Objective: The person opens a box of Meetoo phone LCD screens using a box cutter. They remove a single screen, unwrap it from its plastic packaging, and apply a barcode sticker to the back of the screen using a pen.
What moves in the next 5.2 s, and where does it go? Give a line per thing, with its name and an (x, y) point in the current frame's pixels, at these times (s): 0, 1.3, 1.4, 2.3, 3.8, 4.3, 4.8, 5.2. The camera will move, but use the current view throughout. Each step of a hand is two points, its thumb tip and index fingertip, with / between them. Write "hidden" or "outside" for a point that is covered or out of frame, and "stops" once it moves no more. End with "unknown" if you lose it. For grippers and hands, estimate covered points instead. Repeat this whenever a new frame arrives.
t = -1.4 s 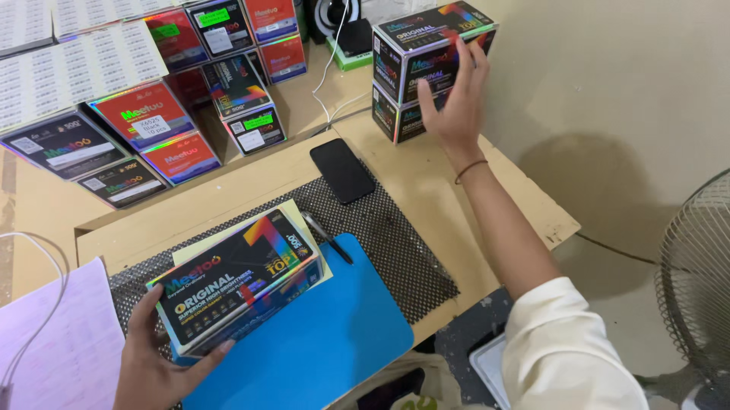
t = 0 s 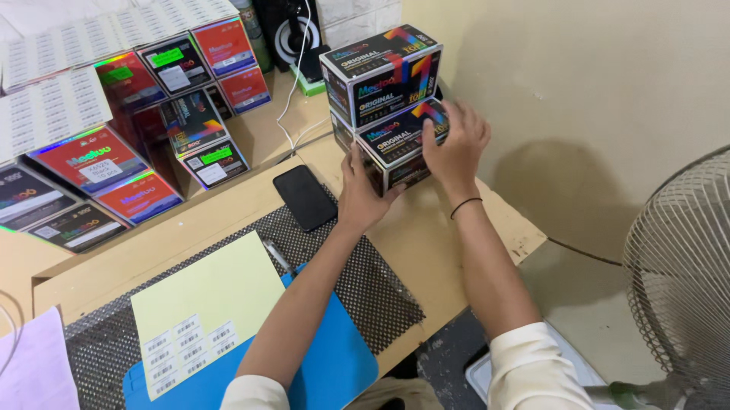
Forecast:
black Meetoo box with green label: (203, 140) (203, 140) (203, 140) (215, 138) (175, 290) stops
left hand: (404, 193)/(353, 146) (265, 327)/(265, 290) (255, 332)/(260, 292) (245, 319)/(240, 278) (184, 338)/(170, 325) (175, 335)/(163, 320) (165, 340)/(165, 324) (173, 339)/(169, 324)
right hand: (425, 130)/(444, 108) (237, 225)/(222, 193) (217, 218)/(208, 176) (223, 137)/(256, 124) (189, 296)/(179, 299) (190, 281)/(183, 300) (191, 283)/(185, 303) (187, 282)/(193, 298)

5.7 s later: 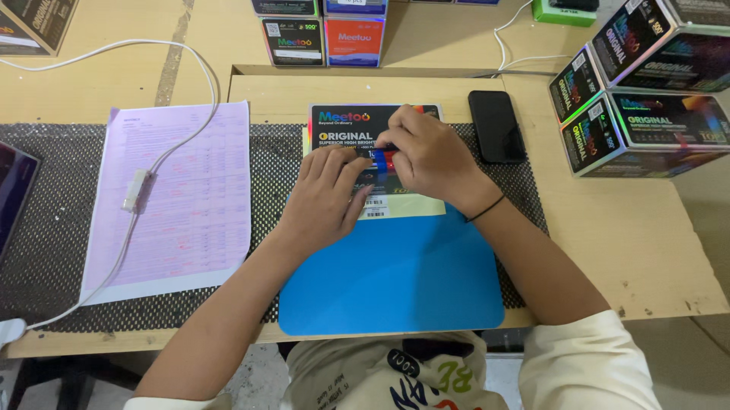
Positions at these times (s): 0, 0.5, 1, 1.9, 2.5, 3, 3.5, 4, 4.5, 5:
left hand: (370, 193)/(372, 168) (370, 193)/(370, 171) (370, 195)/(371, 171) (370, 196)/(367, 174) (371, 198)/(371, 171) (382, 167)/(380, 156) (375, 167)/(378, 166) (393, 199)/(376, 186) (378, 188)/(380, 188) (383, 185)/(379, 181)
right hand: (406, 147)/(389, 154) (406, 147)/(391, 158) (405, 146)/(391, 159) (398, 146)/(386, 161) (405, 147)/(393, 161) (420, 141)/(410, 144) (418, 137)/(407, 129) (405, 147)/(417, 146) (385, 155)/(379, 136) (395, 189)/(391, 151)

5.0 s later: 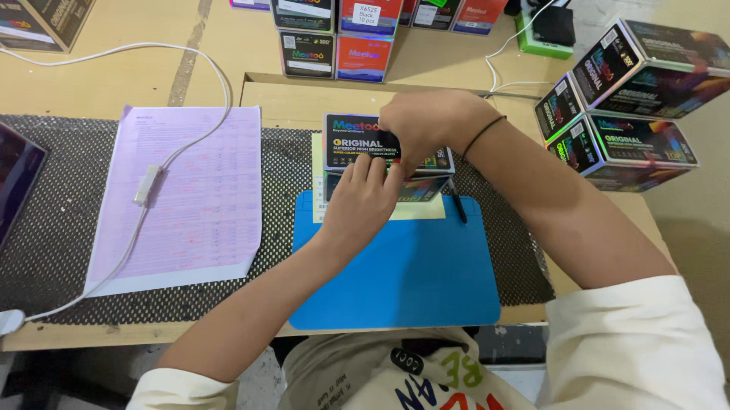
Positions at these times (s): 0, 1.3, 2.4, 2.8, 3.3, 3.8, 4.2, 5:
left hand: (395, 184)/(392, 180) (392, 174)/(382, 155) (388, 171)/(395, 150) (374, 177)/(390, 155) (393, 179)/(389, 165) (339, 137)/(315, 139) (334, 148)/(321, 151) (312, 141)/(330, 100)
right hand: (406, 189)/(402, 154) (410, 169)/(414, 159) (414, 191)/(399, 178) (404, 196)/(396, 179) (407, 186)/(411, 174) (479, 139)/(487, 153) (450, 162)/(466, 129) (424, 165)/(418, 126)

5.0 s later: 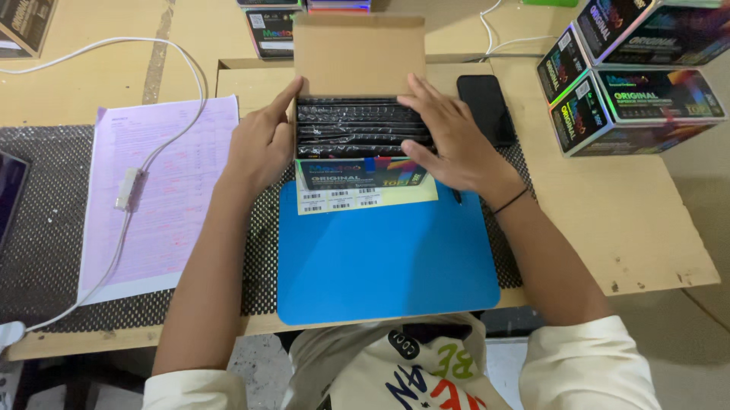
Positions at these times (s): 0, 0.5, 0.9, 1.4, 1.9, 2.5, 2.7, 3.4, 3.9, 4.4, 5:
black Meetoo box with green label: (360, 137) (358, 143) (361, 144) (361, 148) (396, 117) (441, 117) (416, 132) (332, 66) (345, 99) (349, 99) (312, 103)
stack of black screen packets: (359, 128) (359, 128) (359, 128) (359, 128) (435, 130) (428, 130) (426, 130) (420, 130) (439, 117) (482, 104) (475, 105)
left hand: (283, 133)/(300, 85) (288, 133)/(300, 107) (286, 135)/(301, 105) (288, 140)/(303, 114) (248, 129)/(275, 122) (439, 247)/(399, 146) (422, 217)/(383, 142) (306, 129)/(285, 105) (284, 113)/(244, 104) (326, 130)/(302, 118) (327, 136)/(310, 101)
right hand: (403, 150)/(396, 106) (390, 186)/(390, 105) (352, 194)/(348, 99) (358, 190)/(346, 111) (395, 183)/(460, 92) (494, 135)/(474, 117) (460, 135)/(433, 117) (468, 127)/(422, 124) (489, 112)/(448, 106) (535, 104)/(490, 86) (524, 99)/(478, 87)

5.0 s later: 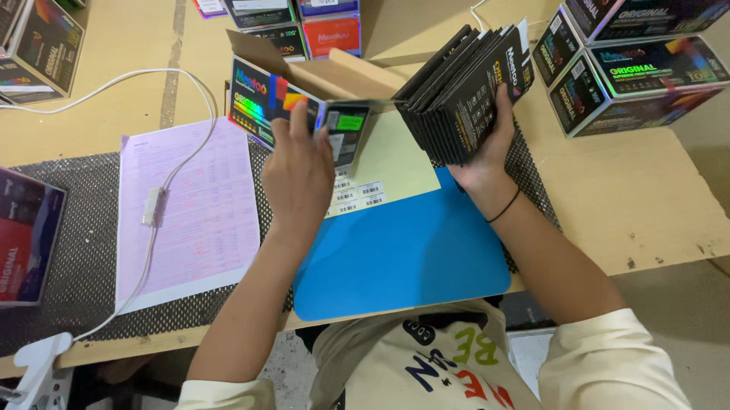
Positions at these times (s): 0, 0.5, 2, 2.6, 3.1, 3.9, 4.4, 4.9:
black Meetoo box with green label: (306, 108) (299, 111) (257, 109) stops
stack of black screen packets: (462, 95) (466, 94) (412, 125) (408, 136) (418, 79) (396, 86) (387, 76) (387, 76)
single black Meetoo screen sleeve: hidden hidden (419, 132) (411, 173) (425, 79) (404, 73) (397, 150) (358, 156)
left hand: (322, 137)/(302, 106) (353, 160)/(335, 153) (407, 195)/(359, 105) (406, 203)/(362, 123) (425, 149)/(378, 92) (398, 105)/(365, 92) (411, 209)/(345, 114) (388, 184)/(366, 121)
right hand: (504, 82)/(463, 77) (512, 79)/(468, 76) (407, 145)/(424, 114) (381, 194)/(394, 173) (424, 116)/(428, 90) (410, 84)/(421, 89) (393, 176)/(402, 177) (441, 169)/(413, 150)

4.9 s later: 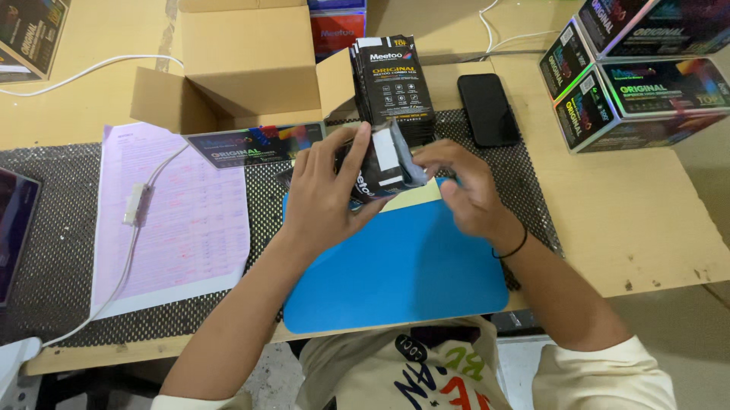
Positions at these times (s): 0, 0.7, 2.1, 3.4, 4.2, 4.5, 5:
single black Meetoo screen sleeve: (359, 169) (350, 173) (339, 185) stops
phone LCD screen with blue film: hidden (457, 117) (439, 132) (425, 136) (437, 125) (412, 140) (414, 143)
left hand: (390, 198)/(371, 132) (385, 200)/(378, 144) (406, 227)/(421, 223) (414, 229)/(419, 218) (406, 236)/(429, 218) (407, 225)/(410, 221) (406, 223)/(401, 238)
right hand: (447, 188)/(418, 163) (536, 118)/(501, 116) (457, 177)/(450, 171) (434, 182)/(425, 176) (440, 162)/(432, 158) (425, 184)/(415, 176) (427, 205)/(416, 172)

